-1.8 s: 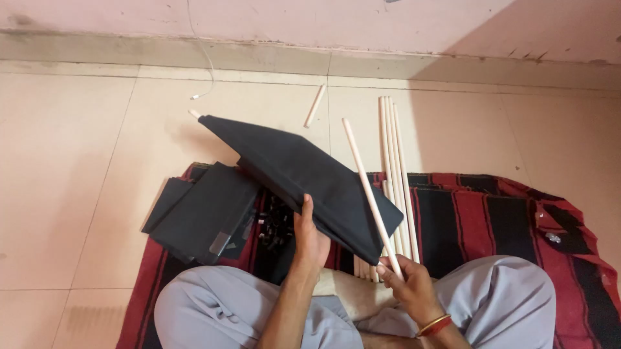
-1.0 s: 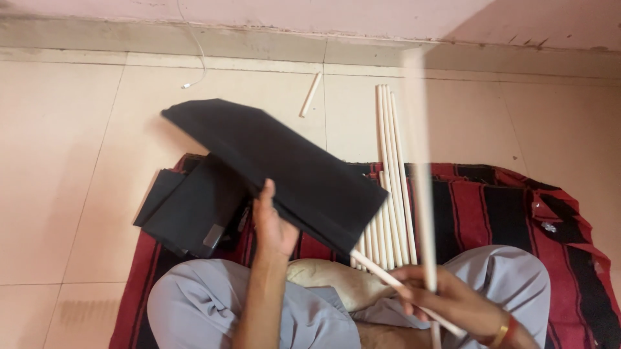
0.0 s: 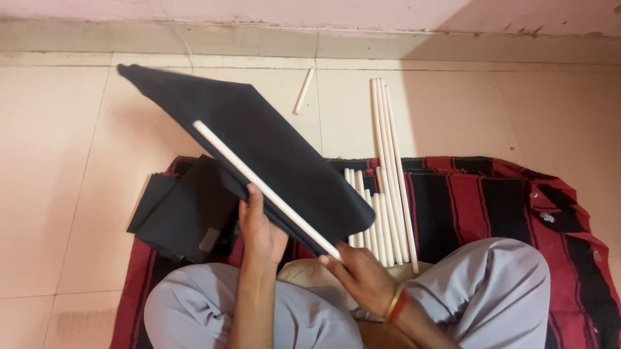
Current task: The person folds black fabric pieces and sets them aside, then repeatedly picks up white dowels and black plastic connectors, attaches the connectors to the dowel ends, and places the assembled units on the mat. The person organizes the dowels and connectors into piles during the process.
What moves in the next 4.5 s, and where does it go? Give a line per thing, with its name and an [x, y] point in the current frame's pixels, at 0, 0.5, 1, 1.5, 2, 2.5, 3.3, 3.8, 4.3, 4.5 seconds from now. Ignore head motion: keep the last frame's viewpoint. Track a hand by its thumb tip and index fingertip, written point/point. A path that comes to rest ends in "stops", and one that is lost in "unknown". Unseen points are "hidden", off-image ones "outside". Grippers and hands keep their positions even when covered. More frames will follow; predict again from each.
black fabric sleeve panel: [252, 155] [208, 156] [261, 180] [259, 178] [215, 181] [262, 185] [219, 174] [245, 146] [192, 187] [140, 185]
long white dowel: [272, 194] [278, 230] [292, 225] [297, 232] [296, 252] [290, 223] [277, 219] [409, 143] [468, 206] [510, 177]
long white dowel: [317, 257] [319, 255] [321, 254] [322, 253] [331, 271] [422, 318] [319, 252] [404, 195] [448, 232] [486, 180]
left hand: [250, 187]/[259, 167] [206, 189]/[215, 165] [227, 188]/[233, 165] [228, 189]/[235, 167] [194, 193]/[209, 168] [239, 191]/[247, 170] [188, 194]/[198, 166] [185, 193]/[196, 165] [110, 218]/[127, 181] [83, 227]/[95, 193]
right hand: [322, 257]/[335, 267] [347, 292]/[350, 291] [356, 286]/[362, 288] [359, 291]/[365, 292] [372, 307]/[375, 297] [312, 245]/[320, 256] [328, 269]/[334, 269] [424, 218]/[411, 225] [519, 261]/[517, 261] [531, 238]/[515, 233]

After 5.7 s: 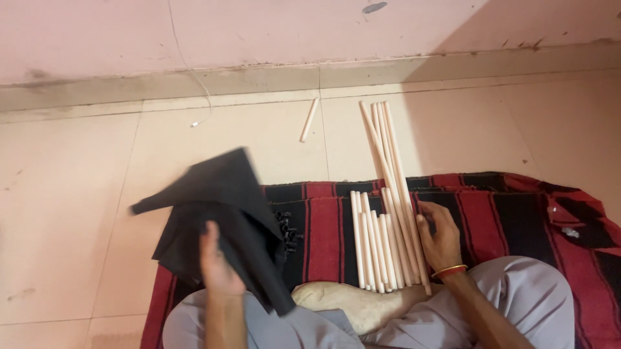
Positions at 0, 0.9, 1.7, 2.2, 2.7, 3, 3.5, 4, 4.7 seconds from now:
black fabric sleeve panel: [228, 218] [388, 227] [401, 218] [405, 239] [425, 246] [430, 252] [384, 251] [404, 256] [466, 244]
long white dowel: [407, 204] [434, 175] stops
long white dowel: [388, 189] [429, 146] stops
left hand: [211, 223]/[218, 208] [365, 244]/[357, 224] [419, 266]/[413, 231] [397, 254]/[384, 219] [456, 301]/[441, 273] [414, 260]/[393, 236] [370, 246]/[359, 242] [374, 258]/[359, 267] [423, 296]/[408, 274]
right hand: [420, 219]/[422, 205] [419, 236]/[389, 222] [462, 226]/[392, 214] [455, 240]/[386, 223] [471, 227]/[408, 196] [476, 225]/[414, 193] [418, 246]/[376, 229] [472, 238]/[409, 208] [509, 195]/[493, 171]

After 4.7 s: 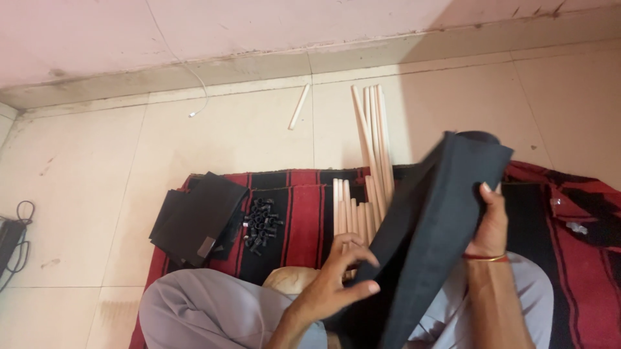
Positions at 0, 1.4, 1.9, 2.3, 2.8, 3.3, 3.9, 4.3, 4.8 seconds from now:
black fabric sleeve panel: [432, 238] [356, 228] [346, 215] [344, 213] [345, 211] [332, 223] [347, 219] [341, 224] [347, 226]
left hand: [377, 289]/[370, 265] [341, 301]/[332, 288] [276, 250]/[276, 245] [285, 258]/[264, 240] [279, 261]/[277, 259] [269, 260]/[274, 254] [367, 275]/[358, 233] [342, 254]/[343, 221] [316, 265]/[324, 226]
right hand: [484, 186]/[475, 158] [433, 175]/[437, 156] [431, 146]/[440, 126] [415, 164]/[436, 149] [338, 218]/[335, 201] [337, 219]/[332, 204] [360, 190]/[336, 194] [360, 212]/[361, 188] [383, 219]/[386, 186]

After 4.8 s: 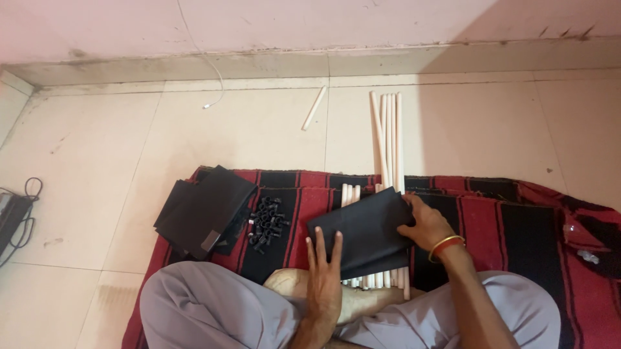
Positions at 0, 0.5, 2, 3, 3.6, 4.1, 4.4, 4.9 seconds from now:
black fabric sleeve panel: [361, 233] [358, 238] [216, 195] stops
short white dowel: [313, 109] [313, 109] [313, 109] [313, 109] [313, 109] [315, 98] [313, 102] [407, 209]
left hand: [326, 270]/[339, 231] [324, 267]/[304, 227] [306, 249]/[309, 253] [355, 302]/[335, 321] [344, 295]/[333, 304] unknown
right hand: [400, 231]/[405, 197] [400, 246]/[410, 196] [398, 226]/[404, 207] [402, 213]/[410, 199] [324, 166]/[327, 164] [299, 115]/[319, 116] [304, 122]/[317, 128] [386, 242]/[396, 244]

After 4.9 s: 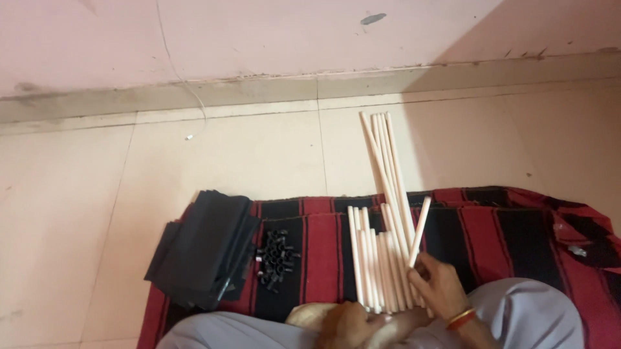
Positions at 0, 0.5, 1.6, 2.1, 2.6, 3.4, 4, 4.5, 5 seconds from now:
short white dowel: [419, 233] [406, 257] hidden hidden hidden hidden hidden hidden hidden
left hand: [384, 317]/[369, 321] [371, 313]/[362, 316] [364, 318]/[359, 313] [354, 320]/[350, 311] [358, 309]/[355, 303] [385, 299]/[366, 273] [390, 313]/[372, 305] [339, 324]/[329, 309] [329, 320]/[327, 308]
right hand: [407, 269]/[414, 269] [411, 284]/[417, 283] [416, 264]/[420, 264] [425, 257]/[426, 254] [418, 260]/[427, 244] [409, 264]/[426, 240] [406, 264]/[425, 238] [409, 263]/[423, 239] [333, 268]/[330, 255]

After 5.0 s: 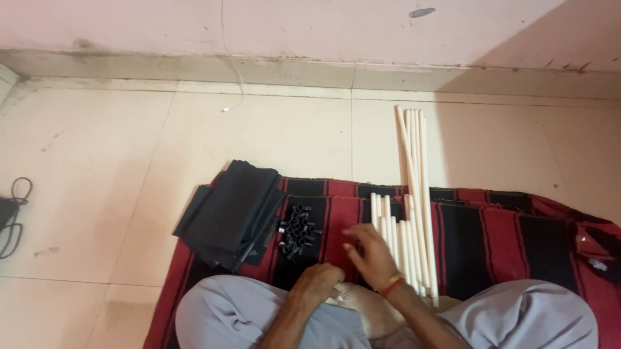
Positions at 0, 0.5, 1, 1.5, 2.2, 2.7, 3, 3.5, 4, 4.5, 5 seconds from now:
short white dowel: hidden hidden hidden hidden [410, 262] [410, 269] [422, 229] [406, 233] [392, 235] [376, 248] [365, 250]
black plastic connector: hidden [307, 226] [355, 238] [367, 248] [358, 239] [356, 236] [354, 236] [341, 223] [320, 219] [315, 227] [313, 226]
left hand: [335, 296]/[334, 285] [334, 300]/[338, 277] [338, 247]/[332, 232] [361, 258]/[362, 242] [358, 249]/[355, 234] [356, 250]/[355, 230] [354, 251]/[354, 225] [333, 229]/[336, 211] [314, 219]/[319, 211] [306, 218]/[310, 218] [308, 219]/[309, 219]
right hand: [349, 244]/[347, 231] [313, 237]/[308, 226] [356, 244]/[363, 238] [371, 255]/[373, 244] [396, 244]/[402, 222] [419, 251]/[423, 232] [454, 230]/[457, 222] [440, 234]/[440, 231] [424, 242]/[424, 239] [406, 253]/[404, 253] [389, 262]/[390, 259]

